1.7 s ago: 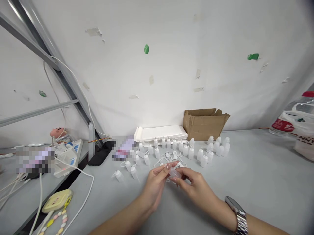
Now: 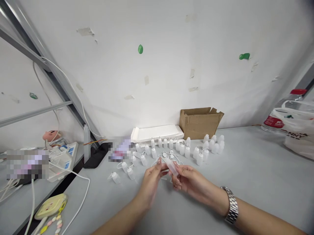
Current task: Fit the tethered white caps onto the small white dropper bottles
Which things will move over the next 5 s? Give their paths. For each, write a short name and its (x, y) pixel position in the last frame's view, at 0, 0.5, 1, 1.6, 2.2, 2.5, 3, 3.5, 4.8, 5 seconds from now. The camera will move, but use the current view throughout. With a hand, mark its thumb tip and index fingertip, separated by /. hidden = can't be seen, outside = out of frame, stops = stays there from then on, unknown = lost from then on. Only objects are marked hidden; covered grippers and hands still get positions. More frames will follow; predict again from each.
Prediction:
small translucent dropper bottle: (173, 168) (183, 153) (184, 154) (179, 160) (175, 168) stops
thin white tether strap: (166, 162) (176, 146) (177, 147) hidden hidden hidden hidden (161, 182) (165, 185) (169, 184)
white needle-tip cap: hidden hidden hidden (160, 161) (164, 167) (165, 167) (166, 168) (163, 166) (165, 167) (166, 166)
left hand: (162, 159)/(173, 165) (155, 157)/(158, 161) (151, 171)/(163, 164) (160, 162)/(161, 161) (165, 168)/(165, 164) (166, 168)/(165, 162) (167, 170)/(166, 164) (165, 168)/(163, 162) (167, 167)/(164, 161) (168, 168)/(166, 161)
right hand: (176, 165)/(174, 176) (186, 151)/(182, 161) (187, 152)/(183, 161) (182, 156)/(181, 168) (175, 170)/(175, 168) (176, 174)/(174, 168) (175, 163)/(176, 171) (173, 171)/(172, 171) (175, 164)/(176, 176) (176, 162)/(177, 177)

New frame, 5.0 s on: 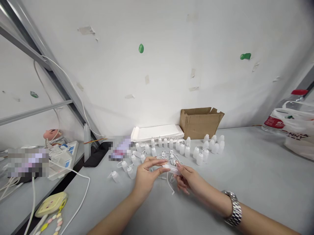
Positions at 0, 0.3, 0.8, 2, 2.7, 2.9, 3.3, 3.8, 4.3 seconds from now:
small translucent dropper bottle: (173, 168) (179, 157) (180, 159) (176, 166) (176, 167) (176, 167) (178, 166) stops
thin white tether strap: (169, 183) (168, 169) (167, 161) (163, 164) (158, 163) stops
white needle-tip cap: (166, 166) (172, 154) (172, 158) (168, 165) (168, 167) (168, 167) (169, 165) stops
left hand: (168, 168)/(166, 161) (161, 156)/(170, 161) (162, 161)/(164, 161) (163, 161)/(164, 162) (164, 159)/(158, 161) stops
right hand: (175, 161)/(177, 177) (184, 156)/(183, 168) (183, 162)/(179, 160) (182, 169)/(177, 164) stops

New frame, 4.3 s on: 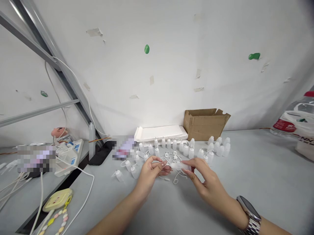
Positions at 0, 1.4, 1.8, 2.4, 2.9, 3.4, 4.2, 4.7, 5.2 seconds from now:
small translucent dropper bottle: (183, 166) (181, 170) (182, 172) (181, 166) (182, 172) (226, 133) (225, 151) stops
thin white tether strap: (163, 163) (160, 164) (160, 165) (168, 162) (168, 165) (217, 123) hidden hidden hidden
white needle-tip cap: (174, 166) (172, 169) (173, 171) (173, 164) (174, 168) (221, 128) hidden hidden hidden
left hand: (167, 160)/(162, 162) (169, 163)/(162, 163) (170, 165)/(163, 164) (164, 157)/(167, 168) (167, 160)/(167, 170) (167, 169)/(168, 163) (163, 168)/(164, 172) stops
right hand: (187, 170)/(182, 165) (186, 172)/(181, 167) (185, 174)/(181, 170) (186, 166)/(182, 164) (181, 173)/(178, 169) (222, 134)/(222, 132) (227, 155)/(222, 151) (231, 149)/(224, 141) (237, 147)/(240, 146)

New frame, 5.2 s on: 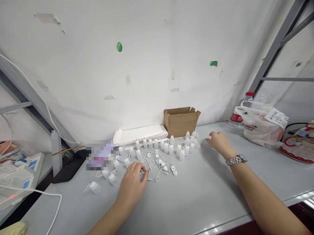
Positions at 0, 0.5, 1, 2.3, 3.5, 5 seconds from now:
small translucent dropper bottle: hidden hidden (208, 127) (160, 168) (155, 179) (159, 171)
thin white tether strap: hidden (147, 166) (143, 167) (152, 170) (147, 170) (151, 169)
left hand: (146, 169)/(145, 173) (146, 164)/(143, 170) (139, 158)/(137, 165) (153, 170)/(151, 171) (143, 163)/(144, 165) (150, 166)/(152, 166)
right hand: (207, 139)/(209, 137) (211, 141)/(214, 142) (206, 126)/(211, 118) (161, 169)/(157, 171) (153, 186)/(153, 183) (158, 177)/(158, 174)

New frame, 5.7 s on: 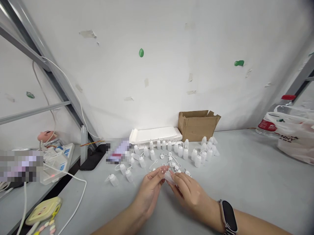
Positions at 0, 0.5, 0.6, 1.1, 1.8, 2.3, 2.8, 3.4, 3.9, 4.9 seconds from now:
small translucent dropper bottle: (169, 176) (169, 173) (170, 173) (171, 181) (169, 174) (170, 173) (171, 177) (172, 176) (168, 169) (174, 164)
thin white tether strap: (164, 171) (163, 173) (164, 172) (167, 172) (161, 177) (164, 169) (165, 172) (165, 170) (159, 170) (167, 168)
left hand: (164, 168)/(168, 167) (163, 164)/(168, 165) (163, 165)/(168, 165) (168, 168)/(175, 173) (164, 165)/(170, 165) (163, 164)/(169, 166) (166, 167)/(172, 168) (167, 168)/(172, 168) (159, 160)/(163, 158) (154, 170)/(159, 168)
right hand: (173, 184)/(167, 177) (170, 173)/(171, 177) (168, 178)/(170, 176) (172, 180)/(171, 188) (170, 177)/(171, 182) (170, 175)/(168, 176) (171, 176)/(171, 184) (168, 179)/(170, 180) (171, 173)/(170, 181) (175, 165)/(173, 174)

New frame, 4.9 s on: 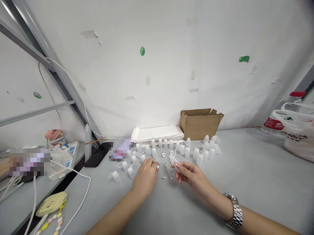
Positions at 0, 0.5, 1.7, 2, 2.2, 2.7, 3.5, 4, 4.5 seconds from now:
small translucent dropper bottle: (175, 162) (174, 164) (170, 171) stops
white needle-tip cap: (158, 166) (157, 165) (163, 165) stops
left hand: (155, 168)/(160, 166) (154, 168)/(161, 164) (161, 162)/(160, 160) (161, 162)/(160, 159) (163, 163)/(163, 162) (167, 167)/(167, 165) (164, 164)/(164, 162) stops
right hand: (176, 163)/(174, 172) (174, 165)/(173, 174) (169, 176)/(168, 177) (170, 177)/(169, 179) (169, 178)/(171, 180) (171, 173)/(172, 182) (174, 166)/(171, 182) (173, 168)/(171, 178) (170, 174)/(170, 177)

